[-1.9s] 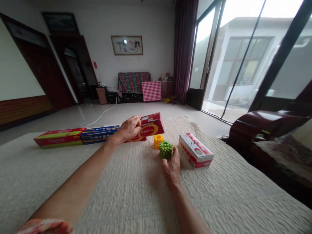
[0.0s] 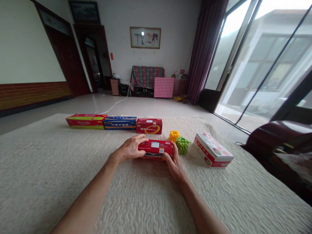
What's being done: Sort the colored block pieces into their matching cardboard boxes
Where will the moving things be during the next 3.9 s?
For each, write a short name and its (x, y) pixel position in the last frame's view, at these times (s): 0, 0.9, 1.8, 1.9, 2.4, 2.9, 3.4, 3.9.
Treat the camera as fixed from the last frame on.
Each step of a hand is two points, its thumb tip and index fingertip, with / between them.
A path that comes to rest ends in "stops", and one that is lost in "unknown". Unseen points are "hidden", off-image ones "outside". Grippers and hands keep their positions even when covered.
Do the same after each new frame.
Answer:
red cardboard box with yellow swoosh: (153, 150) (149, 154) stops
left hand: (143, 151)/(149, 140) (141, 133)/(137, 126) (133, 137)/(136, 138) (136, 138)/(137, 140) (126, 141)/(134, 135) (132, 141)/(135, 141) (134, 141)/(137, 143) (135, 143)/(140, 144)
right hand: (167, 152)/(171, 140) (168, 152)/(167, 143) (171, 153)/(171, 148) stops

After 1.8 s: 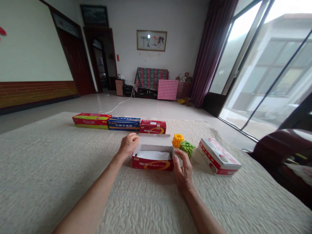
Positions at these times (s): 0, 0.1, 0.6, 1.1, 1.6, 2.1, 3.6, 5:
left hand: (137, 139)/(139, 140) (140, 140)/(140, 142) (130, 142)/(138, 137) (136, 143)/(139, 143) (138, 143)/(140, 145) (139, 145)/(144, 146) (143, 140)/(146, 141) (145, 137)/(148, 141)
right hand: (176, 157)/(175, 152) (176, 157)/(175, 152) (175, 157)/(174, 152) (176, 156)/(174, 152) (176, 157)/(174, 153) (174, 157)/(174, 152) (170, 160)/(174, 148) (193, 144)/(187, 135)

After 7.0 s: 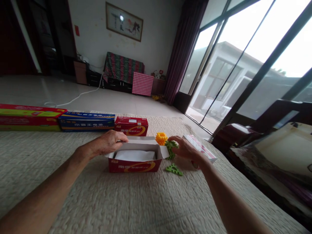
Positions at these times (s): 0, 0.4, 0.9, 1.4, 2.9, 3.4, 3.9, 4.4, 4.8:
green square frame piece: (171, 145) (171, 144) (151, 148) (141, 148) (146, 154) (145, 155) (146, 156) (148, 156) (148, 156)
right hand: (176, 149)/(167, 142) (174, 148)/(169, 143) (153, 155)/(150, 148) (143, 154)/(141, 148) (149, 157)/(146, 154) (148, 161)/(149, 153) (150, 159)/(147, 157) (176, 138)/(172, 140) (182, 149)/(166, 142)

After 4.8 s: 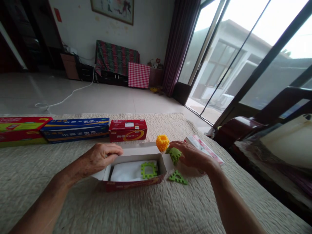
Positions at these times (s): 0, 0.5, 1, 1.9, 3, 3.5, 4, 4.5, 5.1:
red cardboard box with yellow swoosh: (135, 172) (134, 172) (127, 173) (133, 172) (135, 172) (134, 172) (131, 173) (134, 172) (135, 172)
green solid square piece: (175, 153) (166, 149) (125, 167) (124, 172) stops
green square frame piece: hidden (173, 153) (173, 153) hidden (173, 152) (173, 150) (125, 169) (124, 171) (124, 171)
right hand: (186, 157)/(168, 148) (168, 157)/(162, 145) (123, 178)/(121, 166) (156, 171)/(157, 174) (185, 155)/(171, 149) (181, 154)/(170, 145) (131, 176)/(122, 164) (145, 159)/(138, 149) (182, 156)/(168, 150)

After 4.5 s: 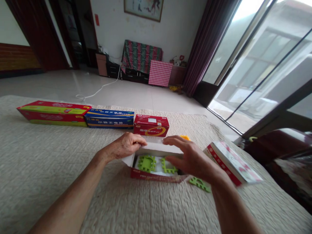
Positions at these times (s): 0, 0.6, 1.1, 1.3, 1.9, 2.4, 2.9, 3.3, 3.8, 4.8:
green square lattice piece: (195, 156) (194, 156) (191, 154) (176, 162) (169, 165) stops
green square frame piece: hidden hidden hidden hidden (196, 155) (196, 155) (195, 157) (194, 157) (157, 160) (147, 163)
right hand: (170, 156)/(163, 145) (206, 161)/(190, 152) (194, 162)/(186, 148) (181, 172)/(173, 156) (179, 171)/(172, 171) (178, 171)/(178, 180) (209, 164)/(192, 150) (205, 162)/(190, 152) (160, 169)/(155, 155) (206, 164)/(190, 151)

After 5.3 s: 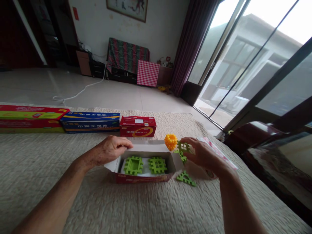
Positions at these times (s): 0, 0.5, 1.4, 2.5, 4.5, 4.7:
green square lattice piece: (183, 147) (161, 162) (156, 166) (158, 165) stops
green square lattice piece: (181, 156) (181, 156) (181, 156) (181, 155) (133, 164) (133, 164)
right hand: (186, 152)/(179, 143) (167, 171)/(157, 157) (164, 167)/(166, 176) (186, 160)/(175, 154) (183, 160)/(175, 154) (186, 158)/(177, 150)

